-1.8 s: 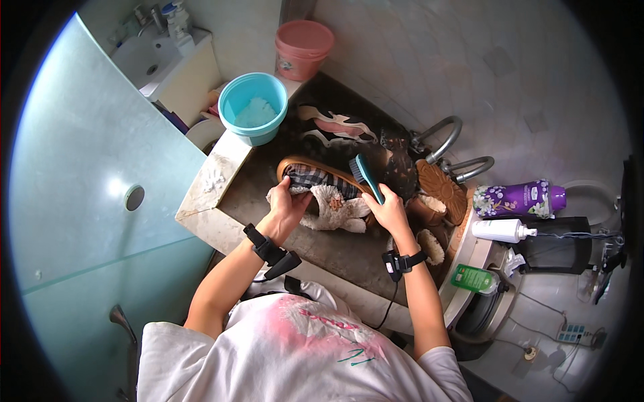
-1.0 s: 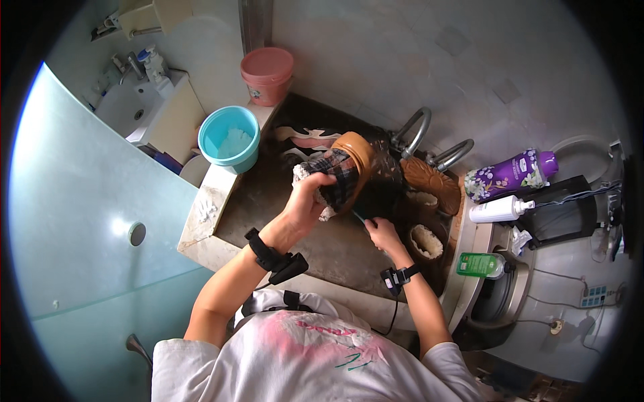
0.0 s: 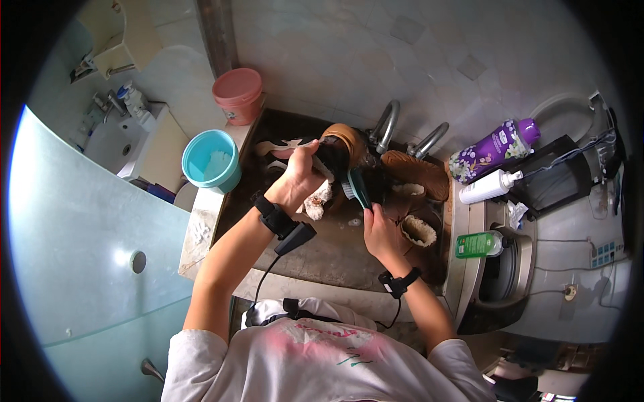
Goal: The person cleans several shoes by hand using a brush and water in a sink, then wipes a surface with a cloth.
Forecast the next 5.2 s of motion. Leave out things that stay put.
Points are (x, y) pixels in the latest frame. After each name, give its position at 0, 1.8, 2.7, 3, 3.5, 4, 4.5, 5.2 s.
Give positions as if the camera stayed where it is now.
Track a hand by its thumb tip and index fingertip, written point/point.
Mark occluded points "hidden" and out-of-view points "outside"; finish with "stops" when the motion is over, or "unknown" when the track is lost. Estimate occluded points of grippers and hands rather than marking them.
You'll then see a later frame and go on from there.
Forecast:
plaid slipper with fleece trim: (332, 161) (333, 224) (323, 221) stops
teal shoe brush: (359, 191) (374, 217) (355, 225) stops
left hand: (317, 139)/(336, 137) (344, 238)/(342, 235) (328, 232)/(326, 229) (331, 230)/(328, 231) (329, 233)/(323, 233) (319, 248)/(313, 249) (318, 261)/(321, 254) (329, 253)/(339, 238)
right hand: (368, 210)/(371, 207) (364, 228)/(371, 233) (343, 245)/(353, 237) stops

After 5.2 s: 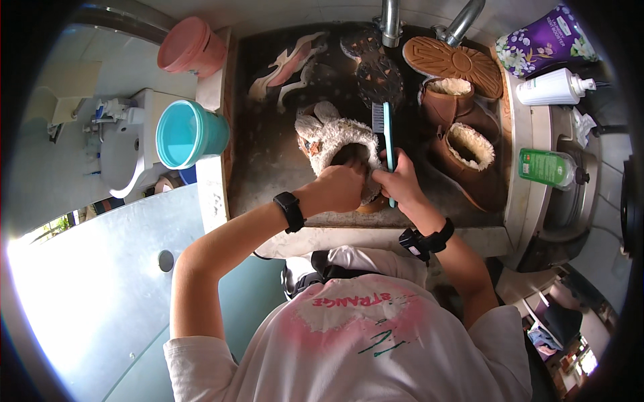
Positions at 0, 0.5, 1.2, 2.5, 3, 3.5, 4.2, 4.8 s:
left hand: (357, 186)/(367, 165) (353, 197)/(354, 191) (372, 175)/(354, 171) (357, 163)/(351, 160) (346, 168)/(339, 166) (330, 153)/(342, 148) (287, 126)/(303, 121) (254, 126)/(281, 116)

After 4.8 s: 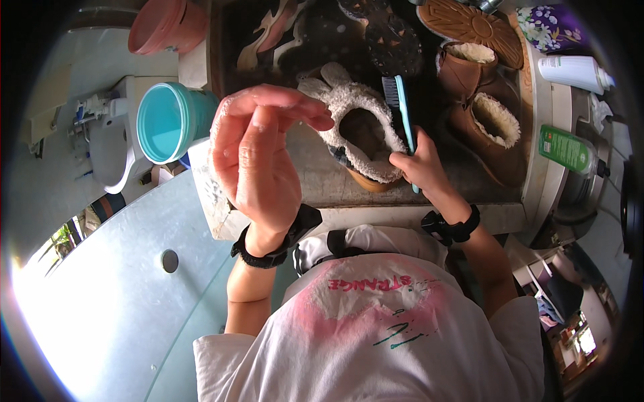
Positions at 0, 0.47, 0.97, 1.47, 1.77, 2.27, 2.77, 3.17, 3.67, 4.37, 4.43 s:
plaid slipper with fleece trim: (358, 131) (354, 129) (356, 127) (363, 126) (372, 99) (397, 63) (398, 45) (385, 52) (311, 105) (317, 106) (318, 105)
teal shoe brush: (404, 119) (406, 119) (406, 118) (383, 84) (349, 95) (373, 132) (366, 127) (370, 107) (395, 108) (488, 100) (497, 98)
left hand: (248, 113)/(285, 96) (203, 98)/(211, 91) (273, 88)/(289, 87) (340, 124)/(345, 124) (372, 120)/(380, 95) (374, 75)/(387, 78) (377, 53)/(376, 55) (361, 51)/(368, 54) (288, 102)/(281, 82) (303, 98)/(290, 82) (306, 100)/(289, 80)
right hand: (393, 154)/(397, 139) (395, 153)/(398, 140) (393, 151)/(398, 137) (380, 137)/(378, 109) (384, 155)/(377, 126) (402, 169)/(402, 142) (402, 156)/(398, 127) (402, 156)/(398, 129) (402, 134)/(407, 122) (486, 125)/(490, 117) (497, 125)/(504, 113)

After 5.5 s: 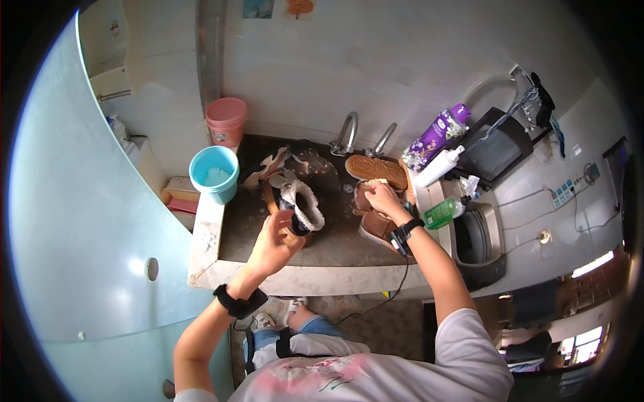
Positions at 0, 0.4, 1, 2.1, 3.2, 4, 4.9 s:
dark sneaker with speckled sole: (316, 166) (316, 166) (316, 166) (327, 156) stops
left hand: (301, 240)/(291, 214) (276, 260)/(265, 237) (301, 264)/(288, 250) (351, 173)/(350, 170) (362, 172)/(366, 173) (365, 152)/(370, 162) (361, 157)/(369, 170)
right hand: (366, 191)/(372, 187) (343, 176)/(341, 183) (323, 177)/(330, 182) (381, 175)/(383, 169) (379, 168)/(379, 168) (363, 159)/(363, 161) (357, 167)/(358, 174)

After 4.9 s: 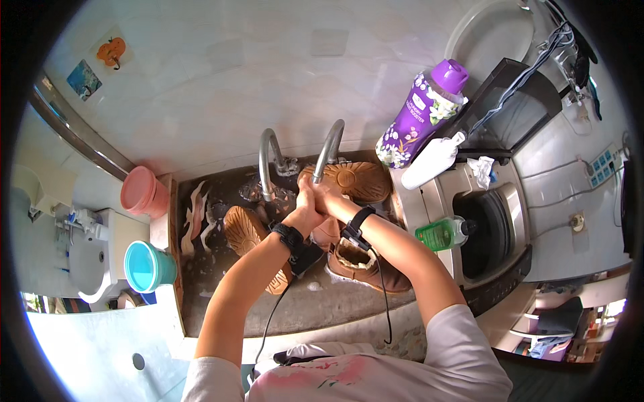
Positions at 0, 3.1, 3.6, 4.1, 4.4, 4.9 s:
left hand: (305, 172)/(325, 182) (314, 175)/(319, 194) (319, 190)/(324, 192) (293, 222)/(300, 225) (278, 235)/(287, 230) (279, 293)/(278, 273)
right hand: (304, 186)/(310, 193) (318, 182)/(317, 197) (361, 147)/(353, 160) (366, 143)/(351, 156) (355, 154)/(350, 155) (358, 224)/(350, 214)

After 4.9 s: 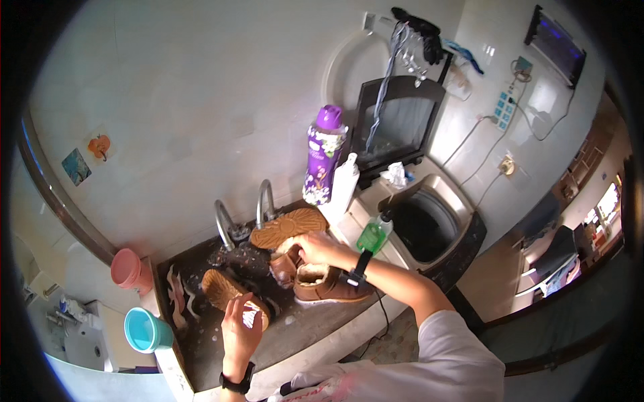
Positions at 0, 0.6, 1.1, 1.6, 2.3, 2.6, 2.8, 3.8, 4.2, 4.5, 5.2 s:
white wiping cloth: (395, 174) (395, 174) (395, 174) (454, 221) (462, 357) (499, 334) (527, 323) (549, 260) (554, 239) (547, 217) (520, 173)
left hand: (257, 315)/(251, 296) (278, 343)/(272, 331) (312, 345)/(305, 336) (355, 341)/(352, 328) (426, 374)/(438, 350) (459, 350)/(469, 330) (503, 333)/(502, 325) (537, 269)/(536, 272) (548, 242)/(545, 244) (542, 221)/(539, 221) (518, 177)/(515, 176)
right hand: (304, 252)/(297, 248) (419, 252)/(415, 241) (400, 204)/(395, 195) (457, 220)/(464, 212) (466, 358)/(477, 347) (503, 337)/(513, 330) (527, 326)/(534, 322) (550, 268)/(555, 265) (554, 244)/(557, 241) (550, 223)/(547, 222) (521, 173)/(519, 175)

